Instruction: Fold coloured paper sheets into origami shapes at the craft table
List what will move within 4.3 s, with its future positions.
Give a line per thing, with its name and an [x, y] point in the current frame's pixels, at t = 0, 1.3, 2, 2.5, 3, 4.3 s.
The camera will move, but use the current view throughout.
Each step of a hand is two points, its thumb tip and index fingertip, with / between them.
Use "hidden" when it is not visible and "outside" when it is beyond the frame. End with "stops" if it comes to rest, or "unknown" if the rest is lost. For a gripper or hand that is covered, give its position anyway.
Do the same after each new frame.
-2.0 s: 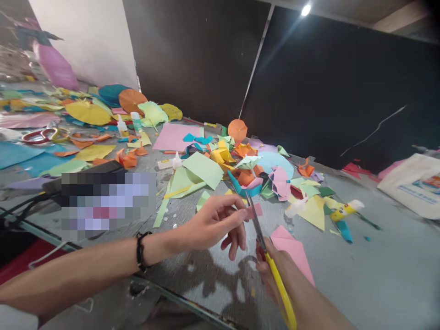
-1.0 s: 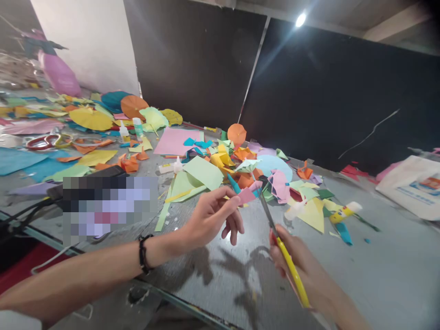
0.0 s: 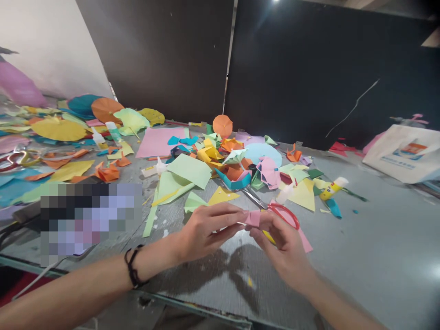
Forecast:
folded pink origami paper: [252, 219] [247, 213] [250, 218] [242, 228] [245, 229] [241, 220]
left hand: [240, 226]/[253, 224] [246, 219]/[246, 213] [249, 224]/[250, 227] [249, 227]/[245, 236] [252, 247]/[244, 240] [247, 231]/[237, 231]
right hand: [252, 230]/[247, 224] [254, 226]/[256, 226] [255, 222]/[254, 220] [253, 223]/[254, 220] [253, 229]/[251, 225] [250, 227]/[250, 231]

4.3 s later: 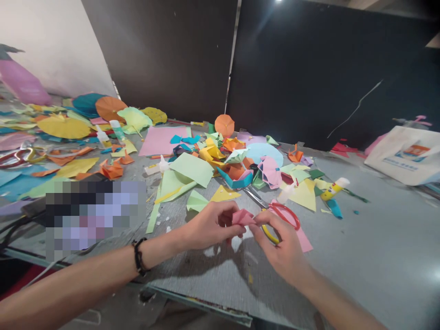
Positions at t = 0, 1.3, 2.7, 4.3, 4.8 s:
left hand: [249, 228]/[239, 228] [242, 211]/[236, 211] [236, 201]/[233, 206] unknown
right hand: [252, 225]/[251, 228] [247, 228]/[248, 221] [252, 227]/[254, 232] [258, 216]/[258, 224] [257, 218]/[256, 224]

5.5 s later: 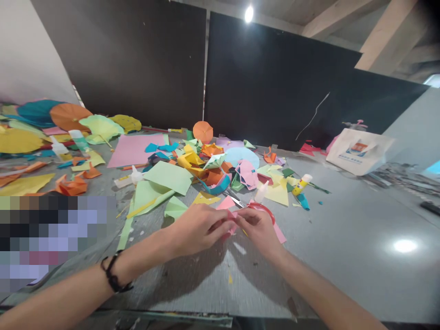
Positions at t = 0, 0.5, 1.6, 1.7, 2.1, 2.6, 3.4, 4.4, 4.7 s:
folded pink origami paper: [229, 214] [226, 217] [226, 225] [226, 225] [222, 221] [226, 223] [230, 209] [226, 223] [226, 227]
left hand: [234, 221]/[227, 236] [227, 223]/[229, 222] [220, 224]/[222, 220] [220, 223]/[224, 218] [224, 211]/[218, 201] [225, 218]/[223, 223] [222, 216]/[225, 213] [231, 239]/[230, 233] [232, 238]/[228, 234]
right hand: [232, 214]/[230, 220] [229, 218]/[227, 220] [233, 214]/[229, 214] [233, 215]/[230, 216] [228, 221]/[230, 224] [226, 223]/[233, 227] [234, 211]/[233, 214] [228, 224]/[229, 223] [226, 228]/[229, 226]

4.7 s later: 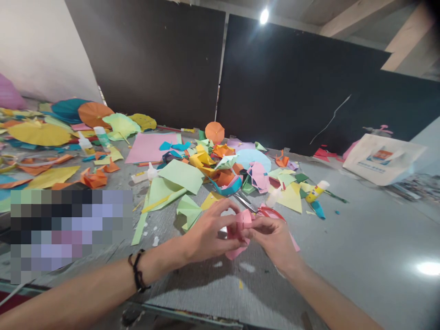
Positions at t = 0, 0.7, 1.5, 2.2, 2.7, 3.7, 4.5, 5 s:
folded pink origami paper: [239, 230] [236, 218] [234, 215] [239, 230] [240, 222] stops
left hand: [245, 242]/[241, 238] [243, 227]/[235, 240] [240, 215]/[233, 205] [235, 237]/[237, 246] [243, 228]/[239, 234] [238, 218]/[221, 243] [251, 246]/[244, 245] [246, 252]/[241, 247]
right hand: [239, 231]/[242, 230] [248, 223]/[241, 212] [248, 220]/[241, 220] [277, 236]/[262, 270] [253, 232]/[256, 283] [252, 234]/[258, 297] [243, 237]/[254, 305] [243, 242]/[230, 280]

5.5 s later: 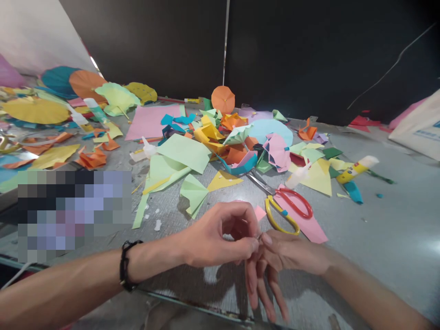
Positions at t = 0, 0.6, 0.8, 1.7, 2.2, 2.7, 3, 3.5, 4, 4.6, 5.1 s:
left hand: [260, 253]/[252, 241] [267, 244]/[257, 240] [266, 246]/[256, 241] [260, 245]/[254, 239] [263, 237]/[248, 234] [264, 254]/[246, 240] [263, 232]/[247, 235] [266, 232]/[263, 234] [264, 236]/[260, 238] [255, 240]/[253, 240] [255, 231]/[246, 234]
right hand: [258, 231]/[251, 287] [256, 227]/[241, 276] [255, 228]/[240, 278] [257, 226]/[256, 286] [261, 241]/[254, 289] [261, 230]/[253, 288] [261, 226]/[253, 283] [256, 218]/[254, 295] [253, 221]/[251, 297] stops

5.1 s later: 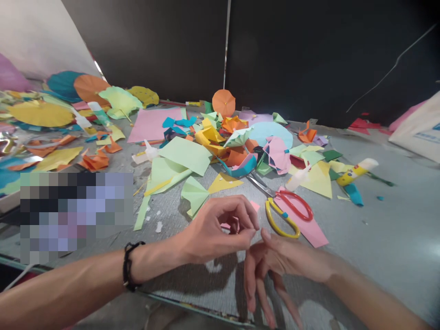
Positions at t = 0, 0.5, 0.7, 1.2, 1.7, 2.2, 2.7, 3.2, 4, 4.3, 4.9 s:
folded pink origami paper: [243, 214] [243, 214] [243, 214] [243, 214] [235, 214] [235, 217] [240, 221] [247, 200] [249, 201] [252, 201] [254, 197]
left hand: [255, 233]/[246, 235] [255, 241]/[240, 238] [252, 245]/[239, 238] [255, 240]/[239, 236] [238, 180]/[237, 187] [241, 194]/[232, 196] [244, 196]/[233, 199] [242, 193]/[231, 200] [250, 203]/[234, 206] [250, 202]/[238, 211] [245, 191]/[240, 187]
right hand: [253, 226]/[253, 297] [251, 226]/[256, 307] [250, 229]/[254, 307] [252, 234]/[260, 314] [253, 225]/[244, 229] [253, 216]/[248, 216] [254, 217]/[253, 213] [259, 205]/[259, 210] [258, 206]/[258, 213] [259, 206]/[261, 212] [264, 204]/[265, 211]

